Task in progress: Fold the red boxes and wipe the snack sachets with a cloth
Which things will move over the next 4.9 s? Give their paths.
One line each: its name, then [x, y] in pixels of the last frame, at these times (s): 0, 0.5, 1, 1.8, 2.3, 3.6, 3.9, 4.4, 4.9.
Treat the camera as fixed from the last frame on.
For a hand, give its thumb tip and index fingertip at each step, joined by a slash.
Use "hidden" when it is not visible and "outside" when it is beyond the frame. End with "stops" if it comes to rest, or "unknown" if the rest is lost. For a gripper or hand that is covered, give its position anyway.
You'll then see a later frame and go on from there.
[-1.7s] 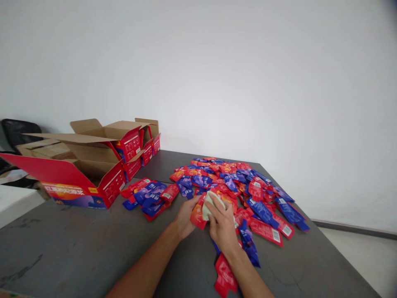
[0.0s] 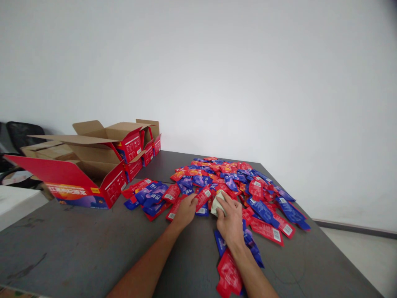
pale green cloth: [217, 204] [210, 205] [207, 209] [214, 205] [222, 211] [218, 212] [229, 221] stops
red snack sachet: [203, 199] [201, 206] [203, 205] [205, 207] [208, 197] [192, 200] [180, 206] [167, 201] hidden
left hand: [199, 199]/[203, 198] [198, 216]/[208, 190] [198, 218]/[207, 189] [199, 219]/[206, 187] [204, 199]/[206, 196] [194, 204]/[189, 187] [176, 198]/[178, 187] [159, 208]/[147, 190] [150, 198]/[152, 184]
right hand: [221, 208]/[216, 198] [214, 213]/[206, 202] [212, 217]/[200, 206] [218, 212]/[210, 201] [223, 206]/[223, 194] [219, 214]/[217, 201] [188, 224]/[188, 204] [157, 224]/[167, 196] [147, 221]/[151, 196]

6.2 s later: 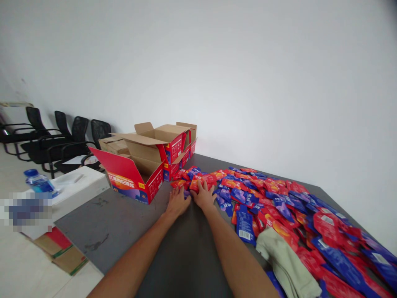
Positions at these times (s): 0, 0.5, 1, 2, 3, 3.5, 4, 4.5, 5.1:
pale green cloth: [287, 263] [287, 263] [287, 263] [278, 255] [266, 227] [251, 238] [257, 237] [266, 230] [250, 240]
small heap of red and blue sachets: [192, 181] [192, 177] [197, 181] [201, 184] stops
blue snack sachet: [244, 224] [244, 224] [244, 224] [247, 228] [264, 238] [260, 222] [258, 222] [267, 244] [262, 227]
left hand: [189, 196]/[184, 186] [198, 194]/[193, 181] [211, 199]/[206, 187] [245, 230]/[241, 218] [258, 219]/[266, 219] [251, 213]/[254, 213] [257, 223]/[252, 211] [261, 223]/[264, 219] [254, 219]/[257, 215]

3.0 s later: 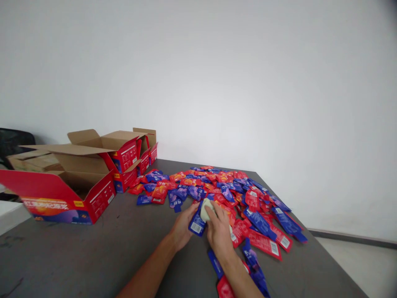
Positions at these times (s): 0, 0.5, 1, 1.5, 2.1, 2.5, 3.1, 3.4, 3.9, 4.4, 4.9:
pale green cloth: [208, 210] [195, 223] [200, 220] [207, 212] [195, 225] [208, 220] [208, 220] [208, 219] [198, 223] [206, 215] [207, 213]
blue snack sachet: [200, 219] [198, 207] [197, 207] [199, 222] [199, 211] [169, 214] [159, 219] stops
red snack sachet: hidden hidden hidden hidden hidden [196, 210] [197, 210] [195, 215] [193, 210] [199, 221] [198, 225]
left hand: [198, 204]/[206, 204] [194, 202]/[198, 201] [198, 209]/[197, 200] [200, 207]/[203, 203] [196, 206]/[201, 202] [178, 218]/[180, 205] [199, 224]/[201, 215] [197, 226]/[194, 216] [193, 207]/[195, 200] [200, 213]/[205, 204] [193, 203]/[206, 207]
right hand: [212, 221]/[203, 207] [201, 234]/[186, 219] [204, 231]/[199, 213] [212, 224]/[204, 208] [204, 236]/[191, 220] [213, 228]/[205, 215] [213, 227]/[205, 214] [213, 227]/[205, 213] [205, 234]/[194, 216] [213, 226]/[202, 209] [212, 224]/[203, 208]

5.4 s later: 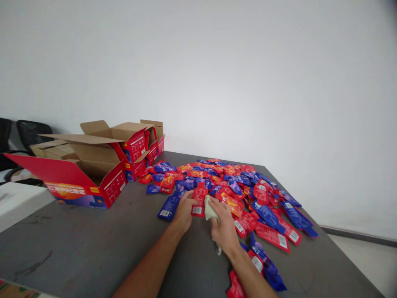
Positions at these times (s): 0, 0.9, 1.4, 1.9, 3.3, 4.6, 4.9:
pale green cloth: [210, 210] [217, 203] [207, 218] [207, 215] [212, 213] [206, 210] [213, 210]
red snack sachet: [200, 201] [207, 214] [202, 201] hidden [188, 228] stops
blue snack sachet: hidden [186, 189] [186, 189] [186, 189] [192, 198] [202, 205] [202, 203]
left hand: [199, 202]/[199, 192] [210, 199]/[216, 199] [204, 200]/[207, 193] [190, 202]/[187, 195] [192, 200]/[192, 197] [202, 198]/[205, 193] [201, 200]/[199, 192]
right hand: [215, 220]/[206, 202] [221, 213]/[213, 199] [214, 228]/[199, 210] [214, 225]/[202, 209] [217, 221]/[209, 205] [213, 223]/[202, 205] [215, 217]/[210, 200]

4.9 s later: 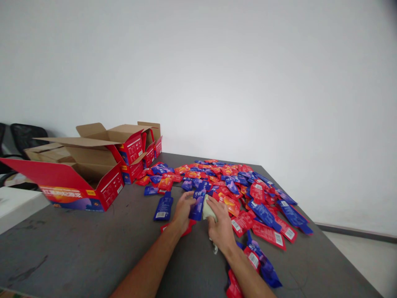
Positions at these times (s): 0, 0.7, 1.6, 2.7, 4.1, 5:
pale green cloth: [209, 210] [212, 204] [207, 216] [207, 213] [204, 210] [200, 218]
blue snack sachet: [198, 203] [203, 214] [197, 213] [160, 206] stops
blue snack sachet: [200, 184] [200, 184] [200, 184] [200, 184] [197, 207] [198, 206]
left hand: [198, 200]/[196, 193] [203, 198]/[212, 202] [199, 221]/[200, 204] [200, 199]/[204, 182] [203, 216]/[204, 198] [197, 197]/[203, 200]
right hand: [212, 217]/[206, 200] [216, 214]/[208, 198] [214, 226]/[202, 209] [213, 221]/[206, 206] [210, 221]/[200, 204] [209, 229]/[191, 213]

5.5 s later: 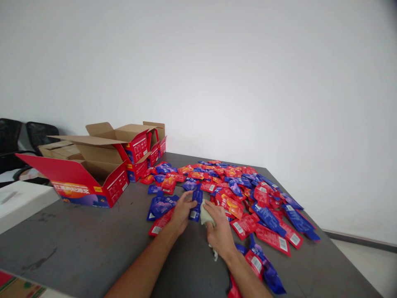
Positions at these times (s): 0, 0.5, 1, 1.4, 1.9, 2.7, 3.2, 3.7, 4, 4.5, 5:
pale green cloth: [207, 214] [203, 214] [202, 220] [205, 216] [209, 215] [205, 215] [210, 208] [215, 210] [204, 213] [211, 208] [208, 216]
blue snack sachet: [196, 204] [201, 210] [199, 208] [177, 194] [172, 203] stops
blue snack sachet: [189, 185] [189, 185] [189, 185] [189, 185] [191, 184] [206, 201] [206, 214] [200, 203] [202, 203] [203, 217] [192, 197]
left hand: [198, 202]/[195, 192] [197, 195]/[207, 202] [200, 198]/[206, 199] [183, 200]/[184, 191] [197, 192]/[195, 185] [202, 215]/[207, 192] [202, 225]/[212, 196] [198, 204]/[198, 190] [204, 202]/[205, 196] [205, 202]/[212, 205] [196, 202]/[195, 191]
right hand: [212, 223]/[203, 205] [211, 225]/[199, 207] [210, 230]/[193, 212] [213, 227]/[200, 210] [217, 225]/[206, 208] [212, 226]/[199, 209] [216, 219]/[207, 202] [218, 218]/[213, 200] [209, 224]/[201, 205] [217, 219]/[209, 201] [216, 227]/[203, 210]

